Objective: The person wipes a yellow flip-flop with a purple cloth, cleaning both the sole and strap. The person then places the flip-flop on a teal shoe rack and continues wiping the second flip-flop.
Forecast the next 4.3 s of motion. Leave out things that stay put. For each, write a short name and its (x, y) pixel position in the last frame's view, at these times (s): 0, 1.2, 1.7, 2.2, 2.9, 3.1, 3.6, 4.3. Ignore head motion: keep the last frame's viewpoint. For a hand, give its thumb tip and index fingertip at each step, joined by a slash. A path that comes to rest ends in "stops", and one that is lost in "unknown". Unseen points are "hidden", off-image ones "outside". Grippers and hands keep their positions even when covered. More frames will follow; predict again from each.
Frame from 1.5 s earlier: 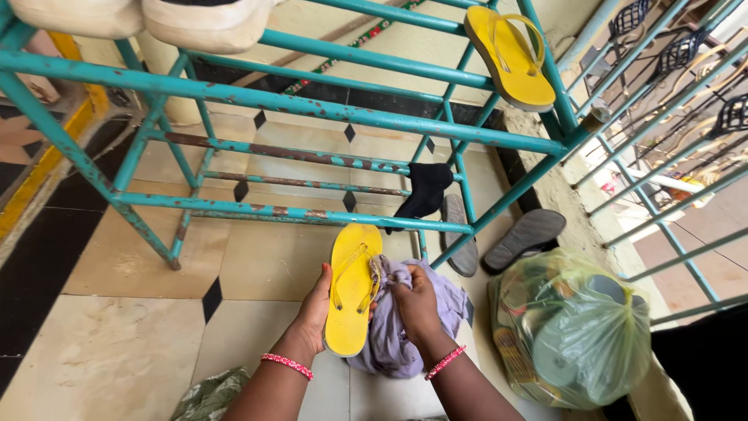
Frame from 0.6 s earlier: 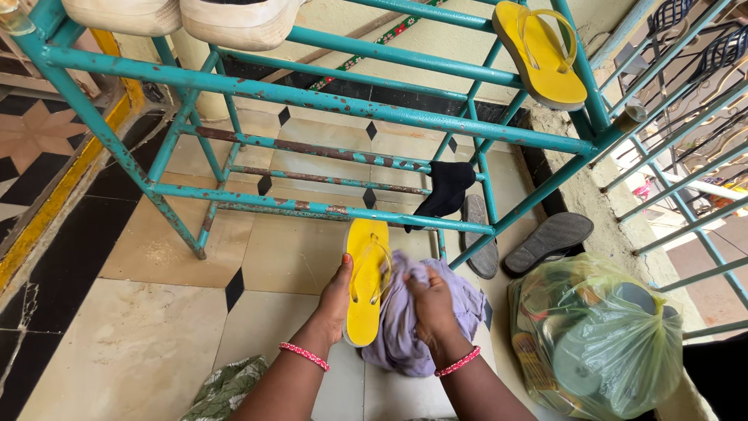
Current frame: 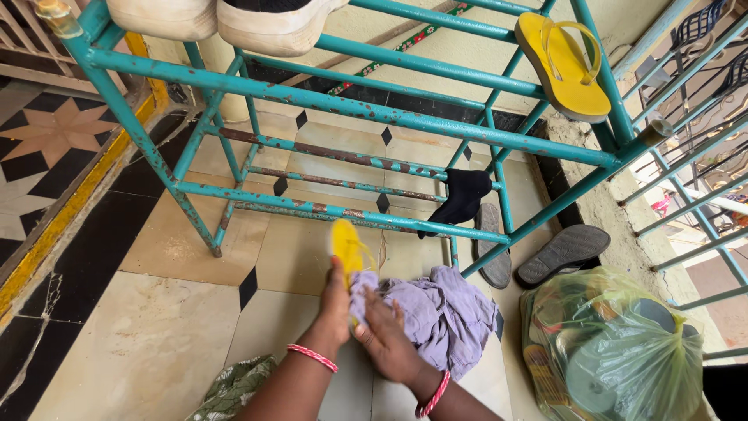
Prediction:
yellow flip-flop: (348, 263) (375, 292) (372, 292) (390, 327) (390, 310) (381, 297) (370, 292) (353, 272)
left hand: (333, 258)/(357, 263) (366, 268)/(379, 277) (366, 268)/(379, 270) (403, 322)/(406, 303) (389, 282)/(408, 298) (374, 268)/(391, 274) (349, 262)/(368, 267) (340, 261)/(359, 266)
right hand: (358, 328)/(358, 295) (393, 313)/(386, 289) (406, 325)/(381, 316) (421, 304)/(403, 293) (428, 280)/(422, 275) (406, 302)/(396, 297) (393, 297)/(393, 281) (362, 324)/(363, 292)

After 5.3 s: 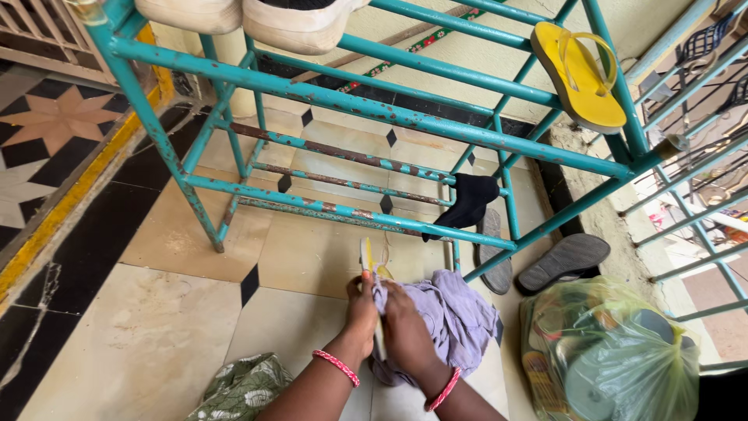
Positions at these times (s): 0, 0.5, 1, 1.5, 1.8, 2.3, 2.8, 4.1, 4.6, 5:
yellow flip-flop: (373, 292) (369, 253) (372, 287) (385, 287) (383, 291) (359, 277) (369, 283) (382, 306) (389, 325) (397, 315)
purple cloth: (446, 323) (436, 319) (439, 320) (441, 323) (437, 327) (428, 324) (435, 320) (442, 326) (439, 328) (445, 337)
left hand: (361, 269)/(365, 273) (371, 269)/(354, 267) (352, 264)/(369, 265) (362, 258)/(395, 269) (372, 262)/(384, 265) (353, 261)/(366, 262) (346, 258)/(377, 263) (379, 274)/(407, 293) (397, 286)/(415, 315) (385, 274)/(417, 307)
right hand: (388, 320)/(382, 291) (392, 303)/(397, 280) (401, 305)/(409, 297) (429, 294)/(426, 277) (415, 299)/(408, 285) (391, 326)/(379, 305) (379, 316)/(377, 302) (404, 332)/(385, 321) (435, 304)/(423, 288) (453, 283)/(451, 266)

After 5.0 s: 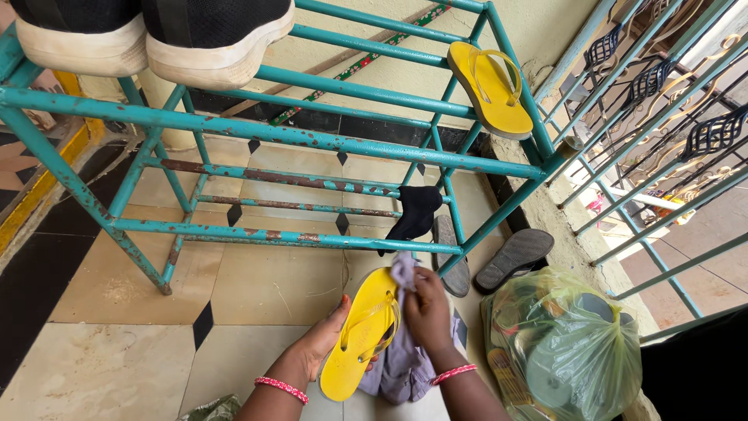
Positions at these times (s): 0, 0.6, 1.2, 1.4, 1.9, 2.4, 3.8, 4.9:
yellow flip-flop: (360, 333) (351, 335) (353, 336) (338, 320) (343, 353) (355, 333) (346, 346) (358, 334)
purple cloth: (409, 349) (406, 341) (399, 340) (396, 342) (398, 341) (399, 345) (391, 337) (398, 348)
left hand: (344, 294)/(379, 322) (358, 308)/(368, 325) (345, 299)/(366, 314) (326, 288)/(356, 303) (358, 314)/(365, 316) (349, 298)/(367, 311) (350, 305)/(365, 316) (360, 318)/(361, 307)
right hand: (412, 294)/(408, 277) (396, 302)/(390, 288) (390, 300)/(384, 287) (370, 328)/(360, 319) (395, 314)/(388, 300) (398, 298)/(391, 285) (384, 326)/(370, 318) (408, 301)/(406, 289)

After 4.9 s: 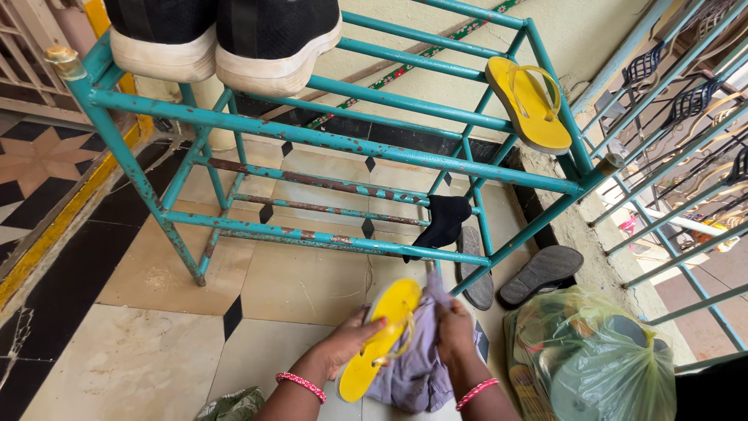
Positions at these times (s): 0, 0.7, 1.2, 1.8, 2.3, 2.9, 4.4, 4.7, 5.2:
yellow flip-flop: (381, 339) (370, 355) (366, 326) (370, 362) (379, 338) (375, 335) (377, 342) (359, 320) (342, 305)
left hand: (384, 323)/(385, 312) (393, 338)/(389, 327) (360, 292)/(378, 296) (396, 343)/(392, 346) (383, 320)/(383, 314) (375, 306)/(382, 310) (380, 314)/(386, 321) (346, 290)/(376, 301) (323, 289)/(337, 291)
right hand: (431, 310)/(429, 298) (411, 327)/(399, 313) (398, 346)/(386, 337) (406, 333)/(392, 320) (413, 312)/(409, 301) (406, 327)/(399, 322) (428, 311)/(422, 295) (402, 313)/(400, 298) (360, 350)/(352, 342)

